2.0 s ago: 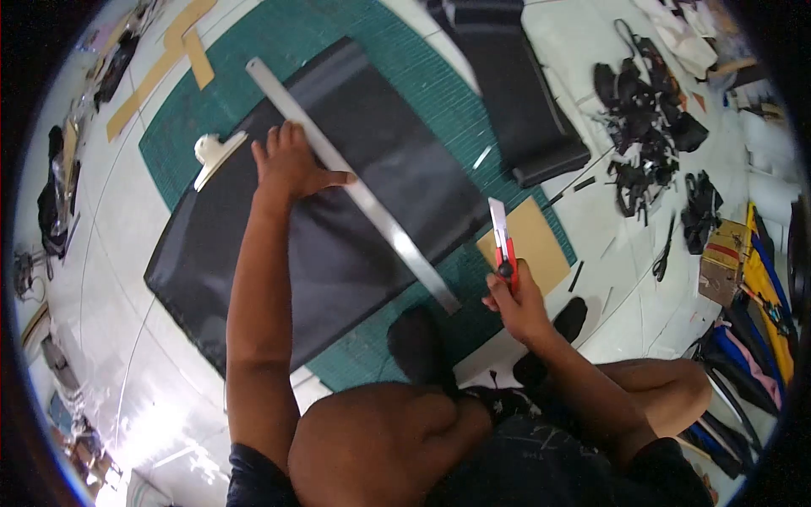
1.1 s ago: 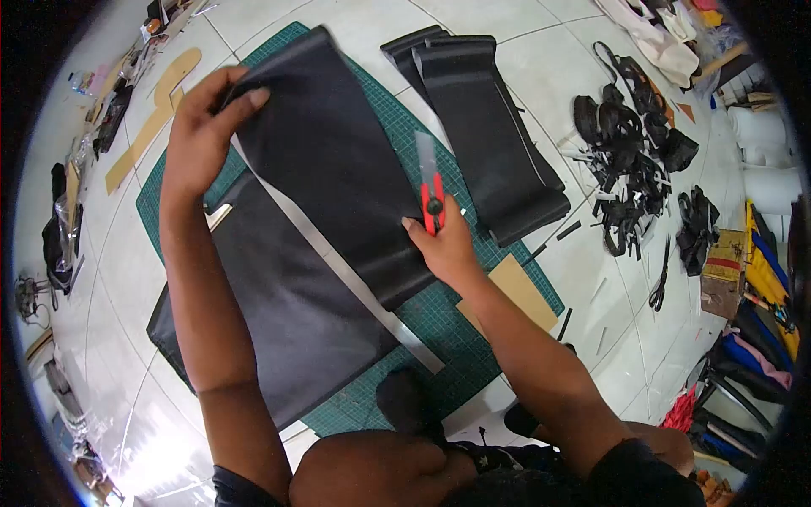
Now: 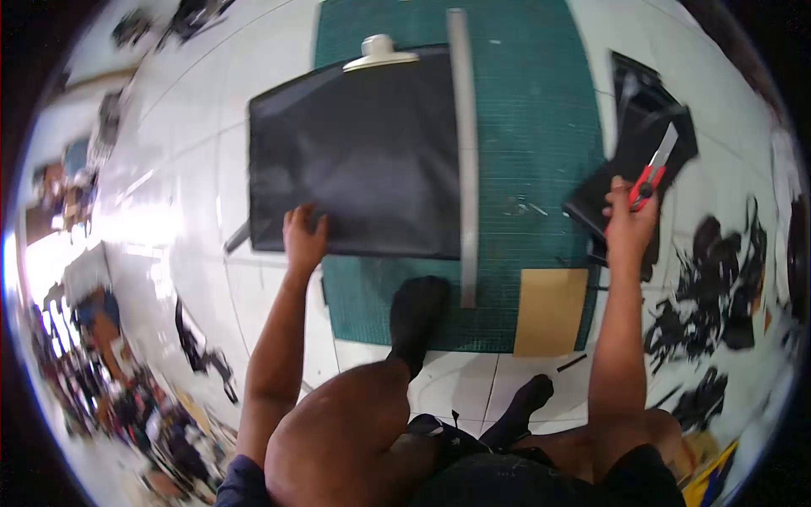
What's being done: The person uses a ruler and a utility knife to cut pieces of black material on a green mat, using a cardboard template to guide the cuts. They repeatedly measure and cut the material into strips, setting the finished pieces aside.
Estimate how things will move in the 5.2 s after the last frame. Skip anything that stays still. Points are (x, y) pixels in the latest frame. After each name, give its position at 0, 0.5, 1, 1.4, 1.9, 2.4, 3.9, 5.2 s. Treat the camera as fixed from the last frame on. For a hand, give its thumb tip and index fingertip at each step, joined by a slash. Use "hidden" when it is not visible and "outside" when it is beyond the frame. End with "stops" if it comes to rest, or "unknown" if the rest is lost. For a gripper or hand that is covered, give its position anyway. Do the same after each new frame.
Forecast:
red utility knife: (651, 175) (468, 202) (474, 212) (524, 166) (483, 153) (482, 147) (524, 176) (486, 209)
long steel ruler: (468, 152) (468, 152) (464, 153) (491, 136) (509, 114) stops
large metal clip: (379, 55) (379, 55) (379, 55) (379, 55) (379, 55) (379, 55) (379, 55) (440, 68)
large folded black sheet: (357, 158) (337, 182) (348, 172) (356, 171) (355, 164) (363, 162) (395, 172) (403, 167)
left hand: (322, 218)/(311, 207) (319, 317)/(310, 310) (320, 328)/(311, 325) (316, 300)/(308, 295) (291, 264)/(300, 264) (284, 245)/(293, 246) (299, 256)/(280, 259) (445, 37)/(432, 44)
right hand: (617, 177)/(625, 181) (448, 230)/(477, 216) (452, 225)/(478, 221) (491, 191)/(513, 187) (458, 179)/(483, 172) (455, 178)/(484, 168) (499, 198)/(518, 191) (463, 219)/(479, 225)

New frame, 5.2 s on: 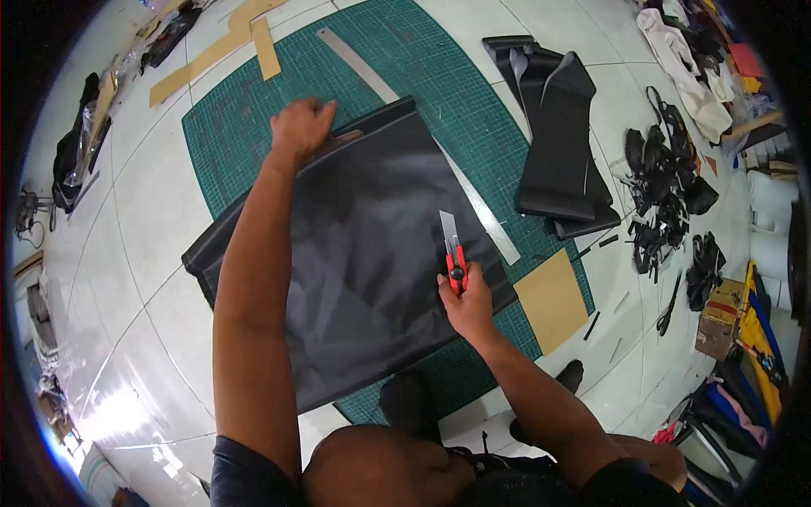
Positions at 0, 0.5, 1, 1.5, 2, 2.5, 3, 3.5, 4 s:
red utility knife: (454, 256) (452, 253) (473, 223) (508, 205) (453, 179) (495, 116) (473, 189) (490, 184) (514, 208)
long steel ruler: (440, 147) (440, 147) (440, 147) (440, 147) (440, 147) (440, 147) (440, 147) (453, 149) (410, 146)
large metal clip: (332, 137) (214, 141) (197, 361) (208, 369) stops
left hand: (330, 102)/(317, 116) (182, 114)/(191, 134) (168, 349)/(189, 362) (267, 458)/(263, 465) (344, 462)/(340, 467) (339, 467)/(328, 477) (301, 477)/(280, 477) (375, 358)/(351, 324) (377, 354)/(352, 323)
right hand: (440, 278)/(455, 273) (441, 277)/(457, 270) (457, 262)/(470, 246) (489, 243)/(503, 234) (417, 254)/(441, 238) (471, 187)/(493, 164) (494, 230)/(505, 212) (505, 228)/(519, 212) (497, 257)/(518, 236)

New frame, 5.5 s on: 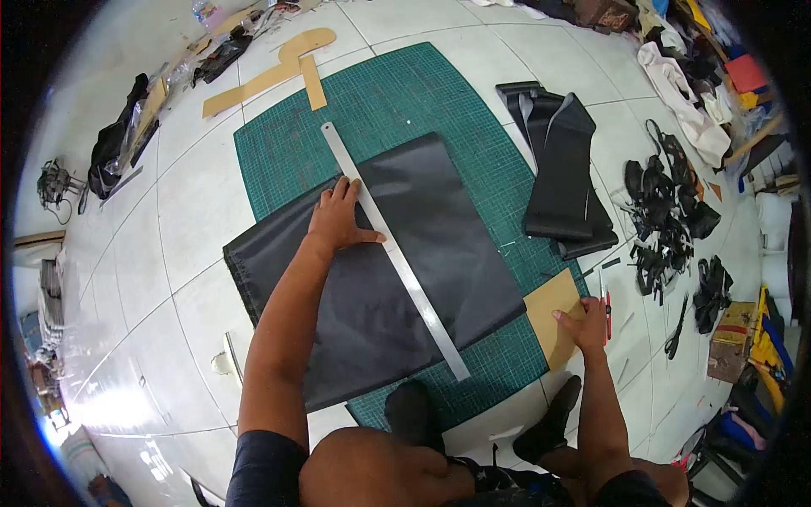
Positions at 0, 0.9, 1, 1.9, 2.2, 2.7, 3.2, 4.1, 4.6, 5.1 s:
long steel ruler: (392, 248) (399, 238) (399, 239) (402, 233) (403, 233) (403, 234) (405, 240) (406, 249) (401, 253) (400, 254)
rectangular cardboard template: (555, 317) (469, 205) (442, 188) (426, 189) (425, 190) (425, 190) (488, 214) (509, 344) (503, 348) (501, 346)
left hand: (379, 244)/(355, 180) (384, 238)/(365, 170) (384, 235)/(360, 168) (392, 232)/(361, 167) stops
right hand: (556, 316)/(584, 300) (491, 182)/(494, 170) (457, 164)/(466, 152) (434, 163)/(446, 153) (435, 163)/(446, 153) (434, 163)/(446, 154) (505, 183)/(510, 169) (520, 319)/(530, 300) (515, 324)/(527, 304) (515, 324)/(527, 305)

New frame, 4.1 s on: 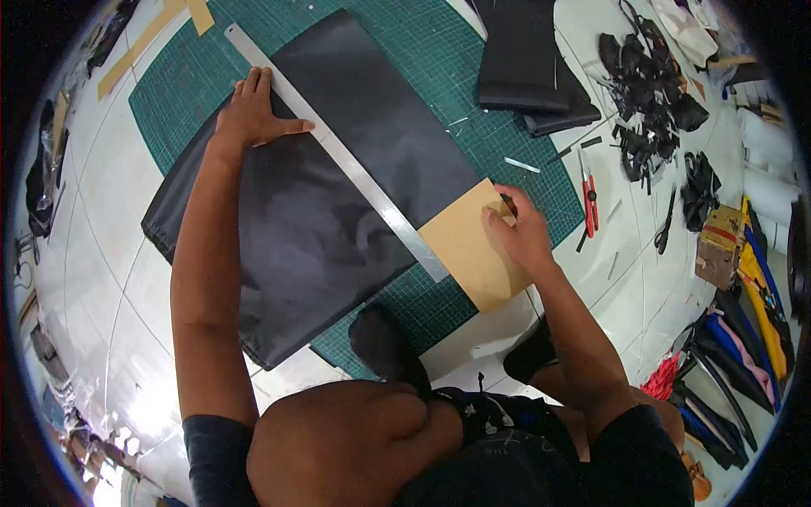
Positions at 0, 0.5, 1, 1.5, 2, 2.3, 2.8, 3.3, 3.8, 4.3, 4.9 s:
red utility knife: (588, 194) (588, 194) (588, 194) (584, 182) (605, 170) (397, 98) (294, 71) (296, 79) (419, 228) (494, 253) (490, 213)
rectangular cardboard template: (479, 245) (476, 249) (474, 247) (526, 248) stops
left hand: (306, 132)/(262, 70) (304, 132)/(262, 69) (305, 132)/(263, 69) (305, 131)/(273, 81) (327, 165)/(276, 90) (328, 166)/(275, 91) unknown
right hand: (487, 214)/(497, 188) (482, 220)/(494, 194) (482, 220)/(495, 194) (580, 196)/(601, 186) (589, 175)/(605, 168) (394, 132)/(402, 109) (288, 95)/(304, 82) (292, 100)/(306, 89) (424, 261)/(430, 244) (487, 298)/(498, 290) (459, 208)/(480, 211)

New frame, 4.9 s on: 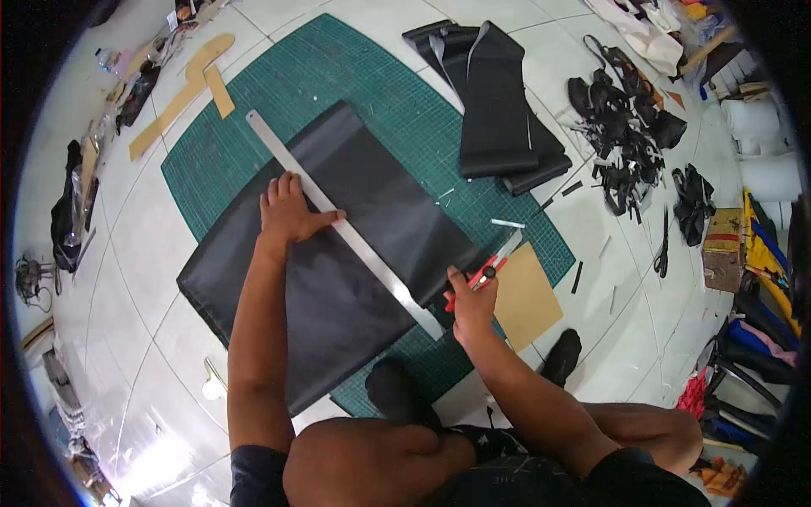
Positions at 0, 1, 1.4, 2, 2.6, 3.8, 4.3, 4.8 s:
red utility knife: (487, 270) (554, 227) (544, 172) (440, 296) (422, 316) (451, 210) (475, 207) (475, 207)
long steel ruler: (343, 227) (383, 216) (383, 216) (316, 229) (296, 261) (275, 282) (274, 279) (266, 277)
rectangular cardboard template: (525, 295) (525, 295) (525, 295) (525, 295) (525, 295) (525, 295) (510, 303) (522, 294)
black material strip: (380, 196) (474, 100) (487, 102) stops
left hand: (334, 215)/(290, 172) outside (342, 123)/(322, 92) (272, 211)/(246, 195) (268, 254)/(253, 241) (268, 263)/(243, 235) (273, 259)/(239, 212) (270, 260)/(234, 211)
right hand: (450, 269)/(470, 270) (524, 204)/(544, 205) (514, 154)/(537, 164) (422, 326)/(444, 309) (413, 357)/(421, 332) (439, 234)/(455, 221) (507, 280)/(539, 270) (561, 270)/(571, 270)

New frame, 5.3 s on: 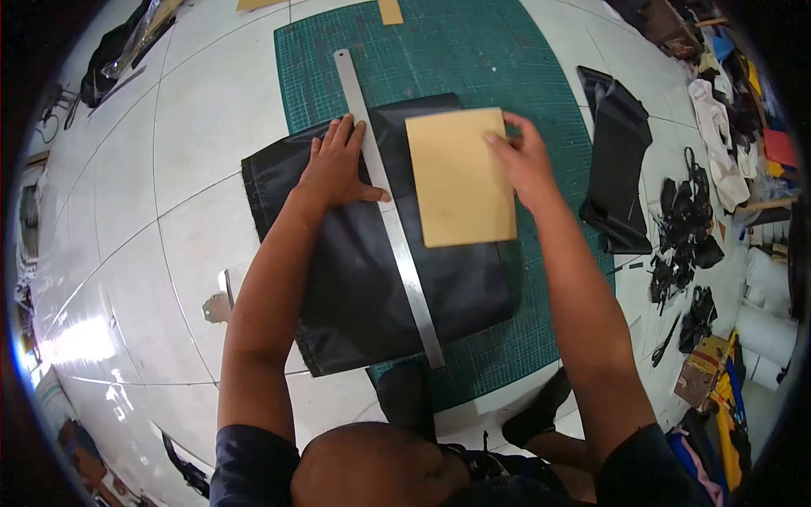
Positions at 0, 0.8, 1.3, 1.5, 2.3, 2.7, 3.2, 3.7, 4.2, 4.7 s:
rectangular cardboard template: (461, 177) (432, 153) (436, 155) (437, 156) (489, 346) (484, 348) (488, 347) (484, 351) stops
right hand: (487, 136)/(499, 120) (443, 120)/(459, 109) (441, 122)/(458, 112) (443, 121)/(457, 111) (507, 316)/(513, 300) (500, 317)/(510, 301) (497, 332)/(517, 306) (493, 335)/(512, 311) stops

